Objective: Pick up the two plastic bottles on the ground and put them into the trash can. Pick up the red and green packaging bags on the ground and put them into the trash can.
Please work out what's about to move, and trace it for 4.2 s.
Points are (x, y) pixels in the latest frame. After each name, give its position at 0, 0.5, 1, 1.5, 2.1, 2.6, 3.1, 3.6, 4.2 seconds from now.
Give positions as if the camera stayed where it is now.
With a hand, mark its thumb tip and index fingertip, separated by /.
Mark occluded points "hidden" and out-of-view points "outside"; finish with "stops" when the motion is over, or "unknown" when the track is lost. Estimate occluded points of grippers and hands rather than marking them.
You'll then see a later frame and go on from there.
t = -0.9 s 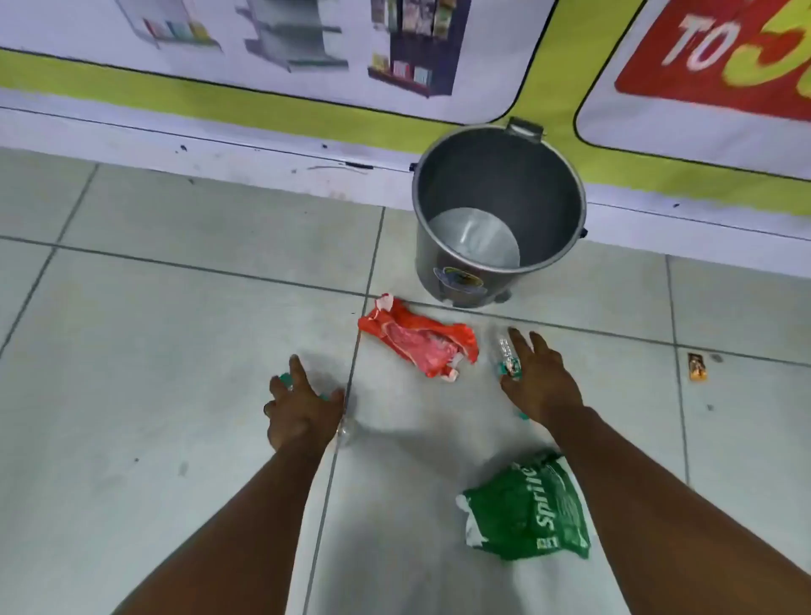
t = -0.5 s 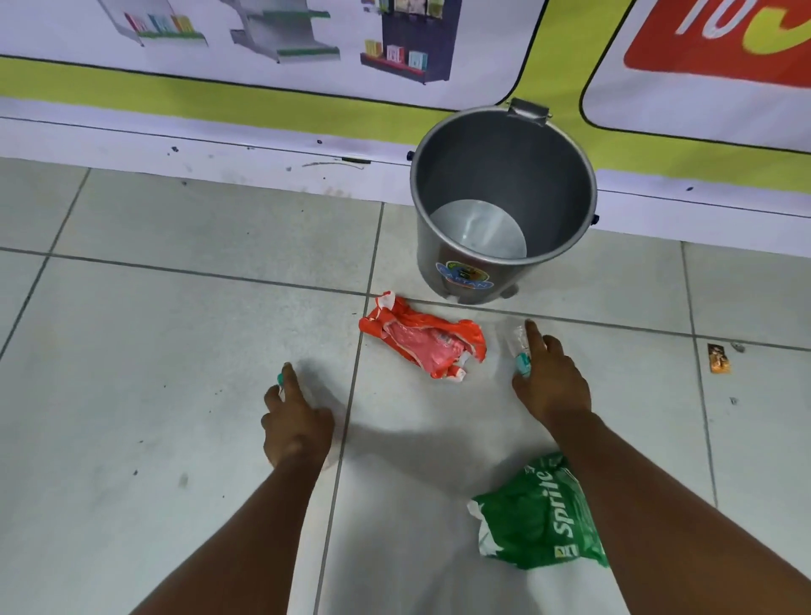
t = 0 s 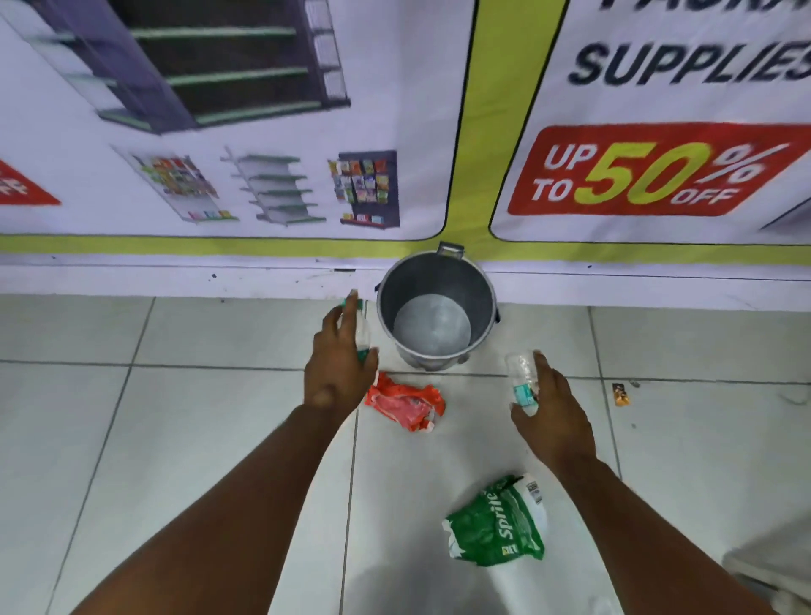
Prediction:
clear plastic bottle with teal label: (361, 332) (440, 330) stops
clear plastic bottle with teal label: (523, 384) (546, 373) (488, 318) (446, 304) (424, 316) stops
red packaging bag: (405, 402) (405, 402) (405, 402) (405, 402) (405, 402) (405, 402) (412, 403) (416, 407) (418, 250)
green Sprite packaging bag: (497, 522) (497, 522) (497, 522) (497, 522) (497, 522) (497, 522) (498, 530) (504, 518) (542, 319)
left hand: (376, 351)/(350, 293) (435, 297)/(421, 246) (368, 337)/(345, 298) (324, 460)/(306, 419) (358, 383)/(336, 342) (389, 450)/(397, 403) (394, 422)/(419, 379) (401, 431)/(400, 391) (425, 291)/(394, 255)
right hand: (512, 407)/(539, 354) (535, 379)/(565, 329) (467, 329)/(492, 290) (438, 291)/(461, 253) (446, 324)/(460, 279) (479, 479)/(480, 425) (504, 585)/(478, 510) (501, 552)/(493, 503) (519, 346)/(553, 302)

